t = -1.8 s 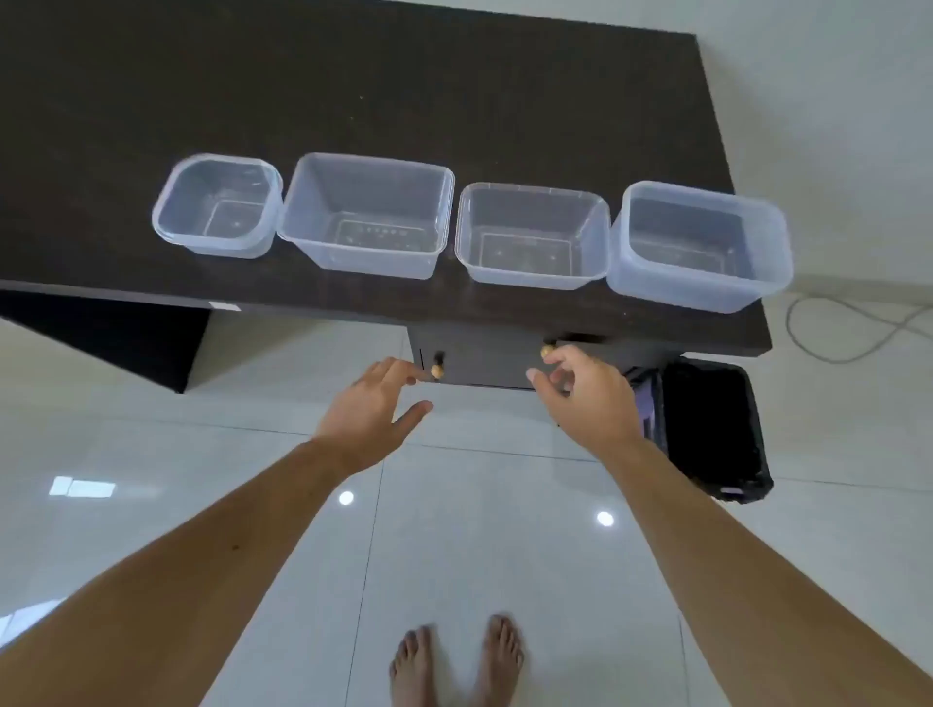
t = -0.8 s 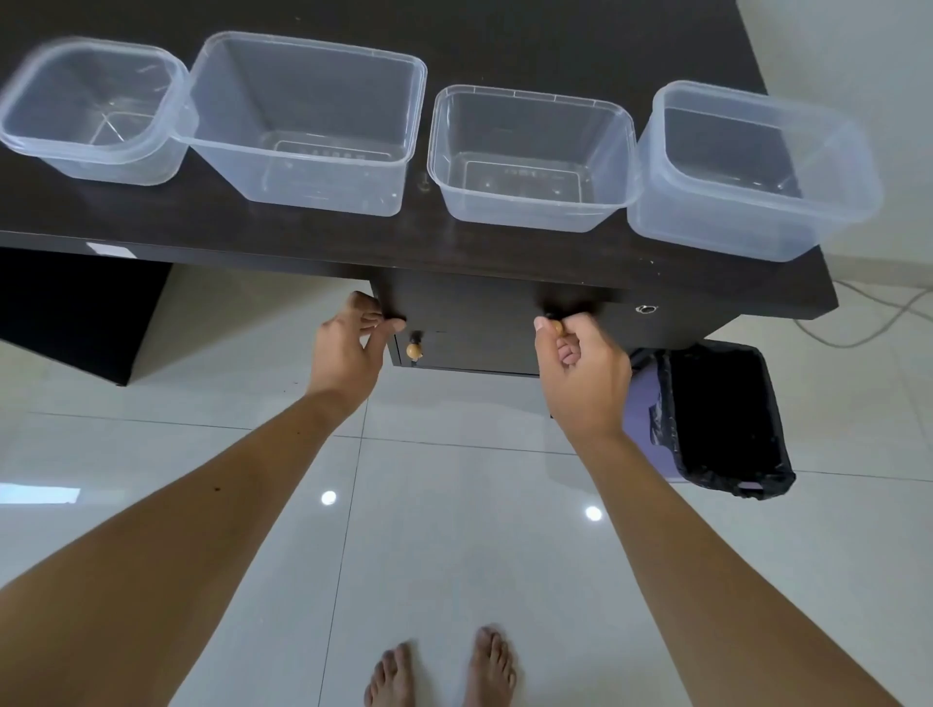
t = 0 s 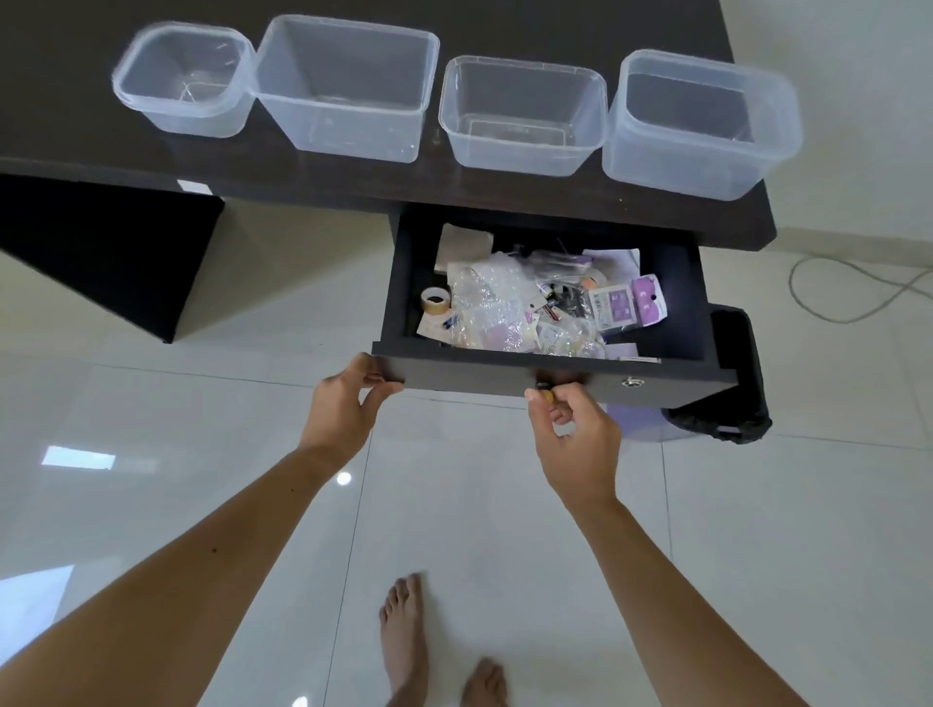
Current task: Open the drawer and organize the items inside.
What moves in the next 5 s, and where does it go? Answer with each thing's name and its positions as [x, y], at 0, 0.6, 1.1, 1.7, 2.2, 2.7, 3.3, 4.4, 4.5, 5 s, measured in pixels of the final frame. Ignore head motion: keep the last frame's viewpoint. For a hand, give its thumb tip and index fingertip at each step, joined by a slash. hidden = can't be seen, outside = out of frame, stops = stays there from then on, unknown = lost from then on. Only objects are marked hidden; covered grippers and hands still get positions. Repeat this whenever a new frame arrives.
dark desk drawer with wooden knob: [550, 309] [546, 333] stops
bunch of clear plastic wrappers: [493, 303] [493, 303] [493, 303] [493, 303] [503, 360] [492, 359] [490, 346] [484, 366] [487, 364] [491, 352]
clear packet with purple header: [558, 268] [558, 268] [558, 268] [558, 268] [565, 313] [555, 312] [556, 292] [498, 345] [498, 342] [491, 316]
white packaging card: hidden hidden hidden hidden hidden [513, 303] [513, 303] [518, 299] [522, 294] [584, 260]
left hand: [395, 385]/[385, 375] [386, 433]/[377, 419] [390, 463]/[379, 443] [389, 386]/[364, 364] [494, 357]/[458, 308] [482, 355]/[449, 307] [475, 326]/[456, 321] [471, 337]/[456, 308] [469, 334]/[449, 294] [450, 314]/[454, 302]
right hand: [536, 394]/[547, 414] [537, 450]/[547, 471] [537, 475]/[544, 468] [603, 414]/[604, 395] [580, 315]/[586, 319] [564, 324]/[584, 327] [592, 309]/[593, 311] [538, 336]/[528, 324] [539, 332]/[534, 328] [596, 291]/[592, 284]

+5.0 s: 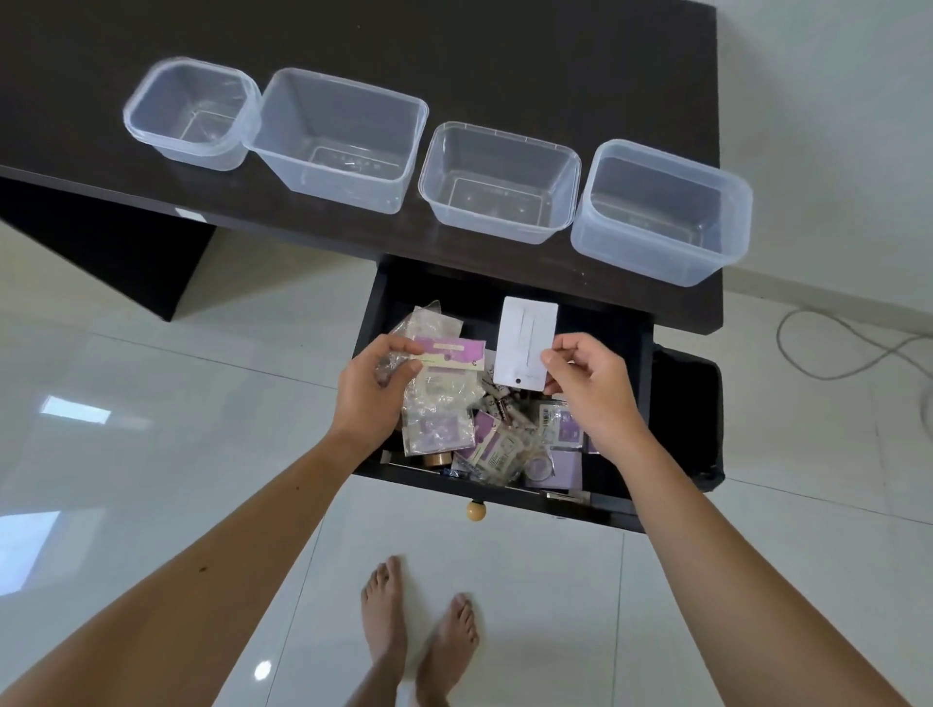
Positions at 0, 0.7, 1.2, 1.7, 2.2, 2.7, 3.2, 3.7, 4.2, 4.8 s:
bunch of clear plastic wrappers: [434, 411] [449, 425] [429, 411] [435, 415] [455, 418] [438, 417] [428, 410] [431, 406] [489, 411] [535, 429]
white packaging card: [525, 343] [467, 384] [437, 373] [445, 376] [467, 348] [456, 347] [442, 334] [440, 329] [507, 360] [563, 375]
clear packet with purple header: [496, 448] [496, 448] [488, 448] [522, 402] [482, 391] [459, 384] [440, 374] [440, 371] [512, 380] [557, 396]
purple packet with barcode label: [563, 426] [563, 426] [563, 426] [562, 427] [561, 428] [560, 428] [560, 451] [519, 374] [524, 426] [567, 439]
left hand: [412, 360]/[417, 350] [454, 386]/[456, 351] [429, 382]/[430, 348] [439, 382]/[440, 344] [466, 390]/[459, 346] [442, 387]/[440, 347] [425, 375]/[424, 336] [427, 379]/[428, 338] [495, 405]/[498, 356] [537, 419]/[531, 383]
right hand: [548, 356]/[546, 349] [488, 395]/[497, 389] [490, 436]/[502, 412] [532, 391]/[537, 390] [502, 385]/[512, 381] [560, 439]/[546, 405] [554, 445]/[554, 435] [527, 373]/[533, 362] [514, 404]/[527, 384] [563, 414]/[566, 401]

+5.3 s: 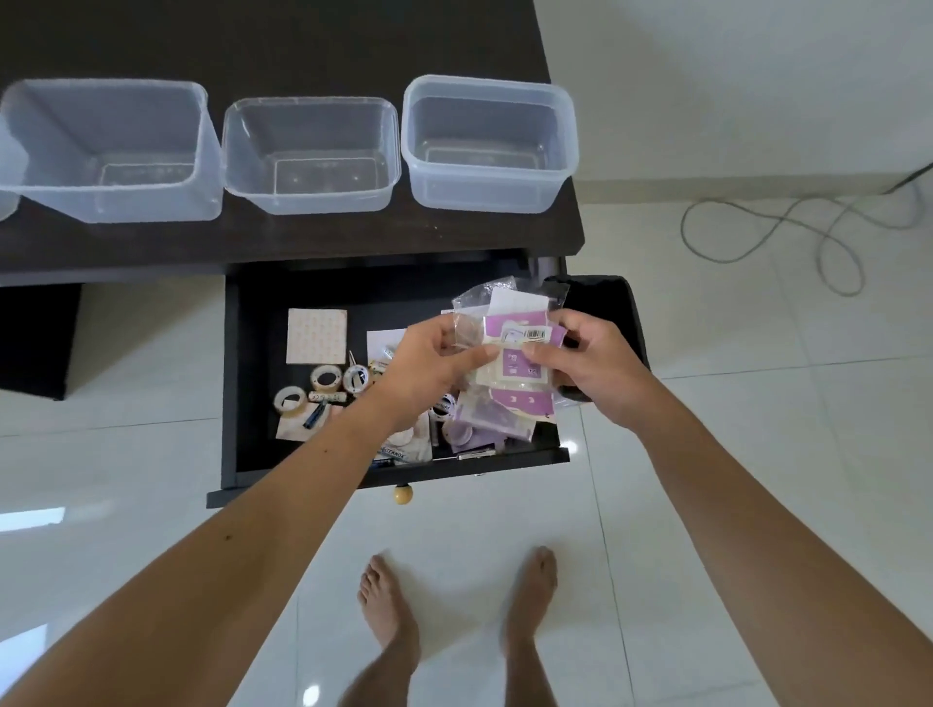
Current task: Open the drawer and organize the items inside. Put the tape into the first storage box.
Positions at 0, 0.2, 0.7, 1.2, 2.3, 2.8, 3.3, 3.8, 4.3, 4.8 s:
bunch of clear plastic wrappers: [499, 364] [567, 350] [670, 341] [646, 321] [595, 349] hidden hidden hidden hidden hidden
white packaging card: [518, 302] [588, 291] [686, 294] [653, 288] hidden hidden hidden hidden hidden hidden
clear packet with purple header: [513, 324] [582, 313] [680, 311] [650, 302] hidden hidden hidden hidden hidden hidden
purple packet with barcode label: [522, 364] [585, 355] [682, 346] [653, 332] hidden hidden hidden hidden hidden hidden
small yellowish tape roll: [447, 340] [447, 340] [447, 340] [447, 340] [447, 340] [447, 340] [445, 345] [454, 354] [431, 363] [405, 365]
small yellowish tape roll: hidden hidden [442, 406] [442, 406] [442, 406] [442, 406] [442, 406] [441, 406] [402, 371] [390, 370]
left hand: [494, 350]/[485, 343] [559, 338]/[541, 320] [661, 328]/[641, 307] [639, 315]/[606, 301] [527, 324]/[520, 287] [364, 377]/[359, 345] [437, 418]/[437, 383] [436, 423]/[443, 388] [410, 392]/[402, 346] [402, 391]/[403, 340]
right hand: [525, 346]/[526, 325] [590, 340]/[589, 326] [682, 334]/[690, 328] [656, 315]/[668, 302] [591, 315]/[597, 292] [441, 360]/[445, 334] [443, 366]/[444, 336] [453, 378]/[453, 344] [436, 383]/[423, 348] [415, 383]/[410, 340]

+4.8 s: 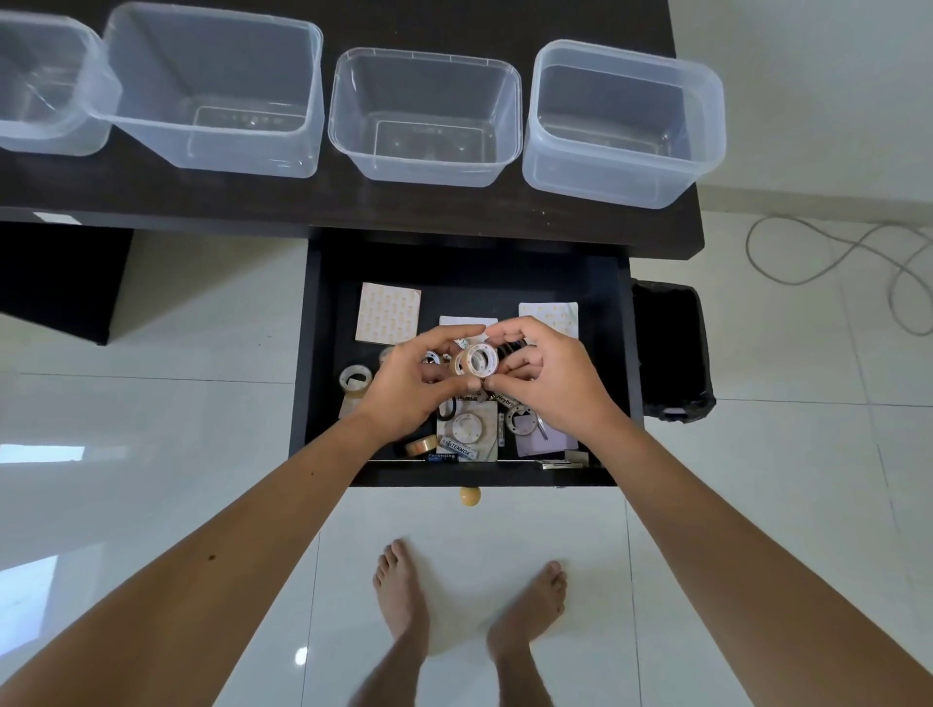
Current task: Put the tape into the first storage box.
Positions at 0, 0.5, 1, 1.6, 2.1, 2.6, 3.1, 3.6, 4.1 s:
small yellowish tape roll: [481, 360] [449, 368] [451, 368] [426, 366] [414, 363] [404, 352] [385, 347] [350, 355] [304, 363]
small yellowish tape roll: [465, 364] [444, 373] [447, 374] [420, 371] [408, 366] [398, 357] [381, 353] [346, 360] [302, 371]
small yellowish tape roll: [522, 420] [509, 422] [493, 373] [449, 365] [420, 358] [411, 347] [389, 342] [351, 349] [303, 357]
small yellowish tape roll: [468, 427] [468, 427] [468, 427] [468, 427] [468, 427] [468, 433] [451, 374] [423, 365] hidden
small yellowish tape roll: [420, 369] [420, 369] [420, 369] [420, 369] [420, 369] [420, 369] [420, 369] [396, 365] hidden
left hand: [475, 387]/[482, 333] [455, 395]/[446, 352] [454, 397]/[453, 352] [437, 393]/[440, 348] [423, 387]/[423, 339] [413, 376]/[408, 330] [400, 371]/[386, 324] [369, 376]/[351, 334] [325, 382]/[302, 341]
right hand: [490, 381]/[490, 334] [516, 447]/[493, 410] [493, 389]/[489, 356] [451, 388]/[454, 352] [468, 404]/[468, 375] [472, 451]/[442, 413] [450, 390]/[430, 366] [414, 385]/[404, 350] [403, 381]/[366, 355]

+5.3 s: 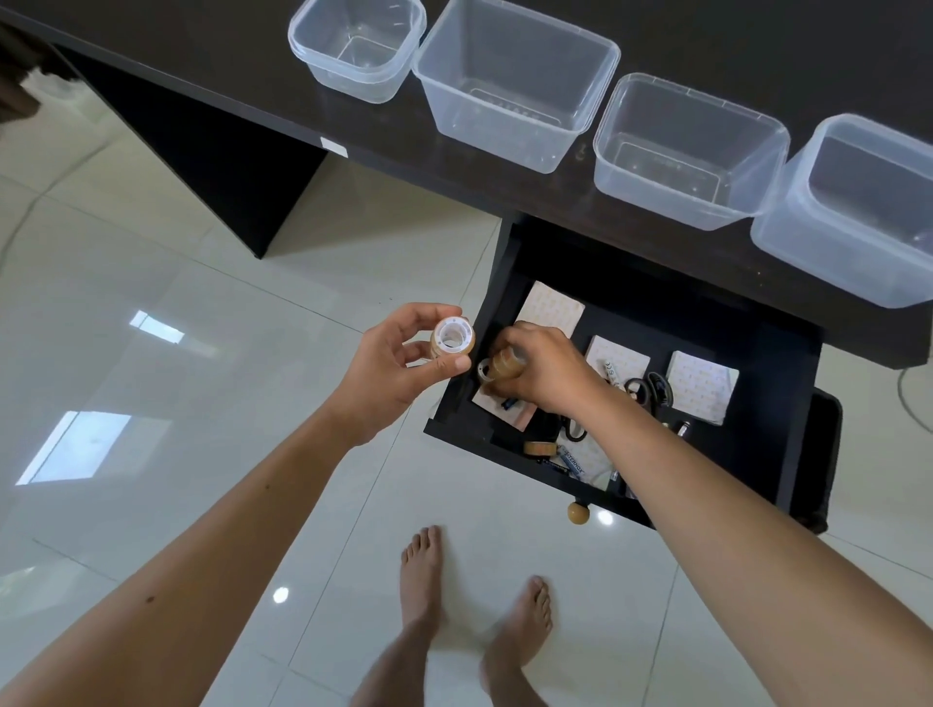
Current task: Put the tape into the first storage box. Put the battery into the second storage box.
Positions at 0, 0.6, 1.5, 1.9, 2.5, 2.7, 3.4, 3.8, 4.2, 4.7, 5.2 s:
small yellowish tape roll: [452, 341] [482, 344] [501, 357] [512, 360] [477, 260] [392, 150] outside hidden hidden hidden hidden
small yellowish tape roll: [449, 346] [479, 348] [498, 361] [507, 365] [471, 264] [386, 155] outside hidden hidden hidden hidden
small yellowish tape roll: [453, 335] [485, 338] [504, 351] [515, 354] [480, 254] [395, 143] outside hidden hidden hidden hidden
small yellowish tape roll: [512, 359] [572, 409] [570, 430] [614, 399] [644, 229] [556, 67] outside hidden hidden hidden hidden
small yellowish tape roll: [506, 363] [562, 412] [561, 434] [599, 400] [618, 236] [532, 87] outside hidden hidden hidden hidden
small yellowish tape roll: [499, 366] [552, 417] [552, 437] [584, 401] [593, 241] [508, 96] outside hidden hidden hidden hidden
small yellowish tape roll: [488, 370] [547, 423] [555, 441] [588, 407] [606, 218] [487, 14] outside hidden hidden hidden hidden
small yellowish tape roll: [541, 449] [541, 449] [537, 445] [555, 407] [547, 257] [460, 124] outside hidden hidden hidden hidden
left hand: [465, 363]/[457, 321] [494, 365]/[491, 322] [514, 380]/[509, 335] [525, 383]/[518, 336] [503, 281]/[487, 233] [422, 172]/[405, 123] outside outside outside [506, 219]/[494, 173] [589, 398]/[597, 369]
right hand: [489, 390]/[491, 354] [553, 441]/[527, 410] [553, 454]/[519, 436] [565, 427]/[547, 393] [560, 265]/[552, 234] [469, 122]/[467, 89] outside [332, 0]/outside outside [554, 226]/[548, 187] [635, 419]/[636, 396]

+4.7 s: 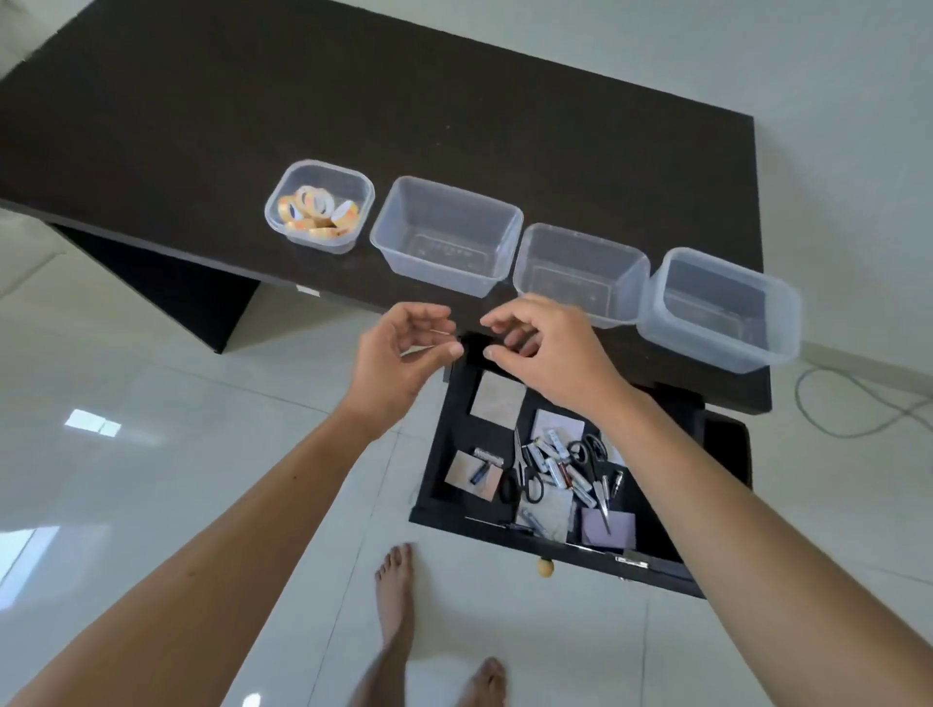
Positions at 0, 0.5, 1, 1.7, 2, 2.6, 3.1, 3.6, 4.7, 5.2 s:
white cylindrical battery: hidden [552, 457] [546, 449] [529, 439] [516, 439] [527, 442] hidden hidden hidden hidden
white cylindrical battery: hidden [563, 476] [556, 468] [582, 468] [599, 472] [603, 472] [616, 473] [603, 471] [620, 482] [602, 486]
white cylindrical battery: hidden hidden hidden [552, 451] [552, 451] [555, 454] [544, 451] [538, 444] [524, 451] [523, 445]
dark and silver battery: hidden hidden hidden [566, 464] [566, 464] [569, 464] [584, 474] [578, 470] [609, 485] hidden
left hand: [457, 354]/[444, 321] [540, 469]/[542, 444] [541, 457]/[549, 437] [520, 435]/[538, 435] [528, 442]/[528, 437] [548, 455]/[550, 449] [544, 456]/[548, 446] [545, 448]/[536, 445] [536, 466]/[548, 459] [544, 456]/[547, 449]
right hand: [492, 353]/[484, 326] [578, 480]/[577, 460] [548, 483]/[563, 466] [577, 477]/[572, 462] [587, 477]/[581, 475] [576, 478]/[578, 476] [591, 476]/[584, 466] [578, 473]/[581, 467] [601, 498]/[599, 486] [576, 499]/[580, 483]

